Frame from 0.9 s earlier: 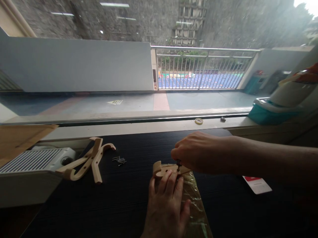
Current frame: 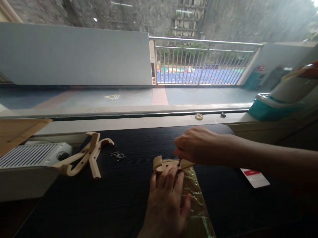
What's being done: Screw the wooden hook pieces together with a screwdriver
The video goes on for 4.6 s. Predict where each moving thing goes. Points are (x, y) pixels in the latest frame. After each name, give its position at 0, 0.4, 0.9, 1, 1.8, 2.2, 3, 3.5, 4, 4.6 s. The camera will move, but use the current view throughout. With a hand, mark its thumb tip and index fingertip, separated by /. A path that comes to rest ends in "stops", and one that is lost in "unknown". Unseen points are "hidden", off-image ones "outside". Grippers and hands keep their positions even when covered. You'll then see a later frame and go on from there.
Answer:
right hand: (175, 151)/(185, 154) (190, 156)/(188, 158) (179, 155)/(186, 154) (185, 155)/(184, 156) (187, 155)/(190, 160) (184, 149)/(194, 153) (188, 159)/(187, 157) (184, 153)/(188, 154) (183, 155)/(185, 156) (188, 158)/(187, 160)

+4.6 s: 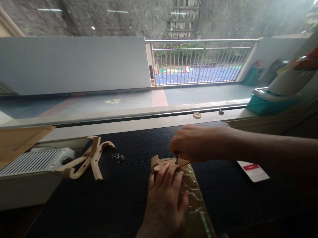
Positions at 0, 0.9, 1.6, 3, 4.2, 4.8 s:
right hand: (184, 154)/(183, 157) (174, 151)/(181, 150) (178, 151)/(183, 152) (179, 150)/(188, 150) (177, 154)/(183, 154) (171, 152)/(179, 152)

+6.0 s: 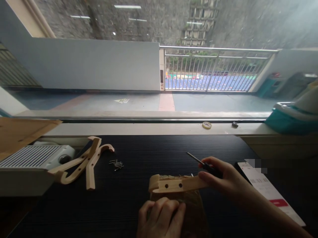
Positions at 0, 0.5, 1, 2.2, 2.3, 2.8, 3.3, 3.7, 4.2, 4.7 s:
black-handled screwdriver: (206, 166) (206, 166) (215, 167) (222, 183) (222, 182) (222, 184) (233, 185) (232, 190) (231, 190) (229, 188)
curved wooden hook with two holes: (175, 185) (176, 185) (178, 186) (180, 200) stops
tape-wrapped cardboard box: (190, 212) (190, 212) (190, 212) (187, 235) (188, 236) outside outside stops
right hand: (199, 174)/(199, 171) (201, 175)/(202, 179) (209, 174)/(205, 170) (201, 189)/(198, 188) (201, 188)/(197, 187) (200, 187)/(199, 184) (228, 191)/(221, 182) (226, 197)/(220, 187) stops

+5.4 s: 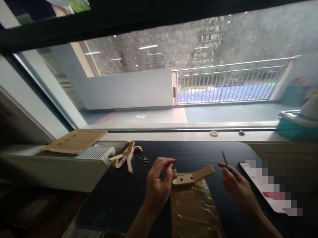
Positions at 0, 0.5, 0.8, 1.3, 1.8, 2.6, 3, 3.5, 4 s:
black-handled screwdriver: (228, 166) (219, 169) (219, 169) (218, 166) (203, 169) (191, 174) (192, 174) (191, 172) (193, 170)
left hand: (172, 166)/(177, 163) (175, 174)/(180, 170) (174, 172)/(179, 169) (179, 164)/(185, 163) (184, 200)/(192, 182) (183, 195)/(186, 183) (183, 191)/(185, 177) (183, 195)/(190, 179) (183, 195)/(190, 179)
right hand: (225, 170)/(220, 166) (214, 173)/(212, 169) (214, 171)/(212, 168) (209, 168)/(208, 169) (209, 168)/(209, 174) (194, 172)/(199, 178) (194, 171)/(198, 175) (199, 168)/(197, 175) (196, 171)/(197, 170)

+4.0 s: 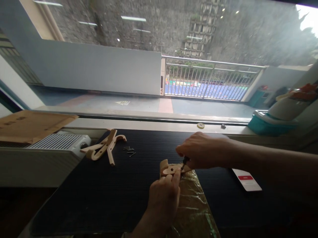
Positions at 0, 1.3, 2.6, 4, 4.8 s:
black-handled screwdriver: (185, 161) (186, 155) (185, 163) (185, 157) (209, 151)
curved wooden hook with two holes: (175, 169) (176, 169) (177, 168) (176, 168) (182, 168)
right hand: (189, 162)/(189, 161) (184, 157)/(190, 156) (185, 157)/(192, 157) (186, 157)/(189, 156) (208, 156)/(205, 152)

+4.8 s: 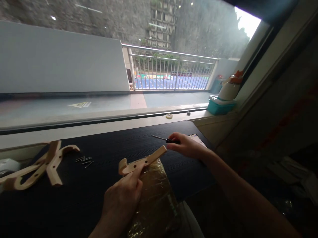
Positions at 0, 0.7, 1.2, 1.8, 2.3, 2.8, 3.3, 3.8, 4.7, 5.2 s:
black-handled screwdriver: (167, 140) (162, 143) (175, 146) (143, 161) (134, 169) (132, 173) (135, 169) (134, 168) (135, 160) (129, 163)
curved wooden hook with two holes: (143, 164) (141, 165) (144, 164) (131, 171) (129, 170) (126, 171) (126, 169) (126, 168) (140, 166) (140, 165)
left hand: (135, 178)/(143, 163) (135, 190)/(143, 184) (133, 178)/(132, 174) (119, 180)/(117, 173) (131, 176)/(129, 165) (134, 175)/(132, 165) (134, 172)/(135, 163) (135, 171)/(137, 165) (135, 169)/(135, 166) (135, 168)/(135, 165)
right hand: (166, 145)/(166, 142) (157, 149)/(157, 151) (167, 153)/(164, 157) (137, 169)/(136, 171) (138, 168)/(136, 168) (133, 174)/(132, 172) (135, 172)/(132, 172) (137, 170)/(134, 170) (146, 154)/(147, 162) (139, 155)/(141, 162)

